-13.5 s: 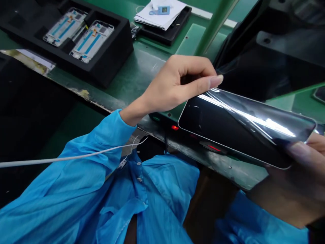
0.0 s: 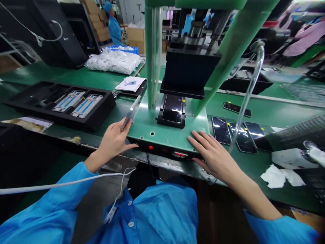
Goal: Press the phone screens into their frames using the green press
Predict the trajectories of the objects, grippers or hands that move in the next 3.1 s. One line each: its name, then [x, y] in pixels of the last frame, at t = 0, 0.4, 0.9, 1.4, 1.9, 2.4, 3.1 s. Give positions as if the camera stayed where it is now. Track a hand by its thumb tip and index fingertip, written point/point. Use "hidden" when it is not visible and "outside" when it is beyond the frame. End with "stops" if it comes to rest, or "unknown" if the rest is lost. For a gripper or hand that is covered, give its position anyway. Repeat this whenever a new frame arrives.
black smartphone with yellow-tabbed film: [131, 113] [139, 127] [168, 137] [169, 134] [169, 138] stops
right hand: [195, 156]/[189, 139] [164, 150]/[159, 142] [182, 138]/[184, 144] [184, 137]/[188, 143] [183, 137]/[186, 140] [190, 136]/[192, 138] [192, 140]/[190, 140]

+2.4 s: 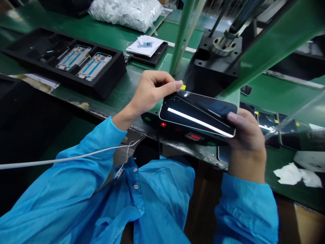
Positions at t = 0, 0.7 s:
left hand: [187, 83]/[175, 93] [177, 87]/[174, 91]

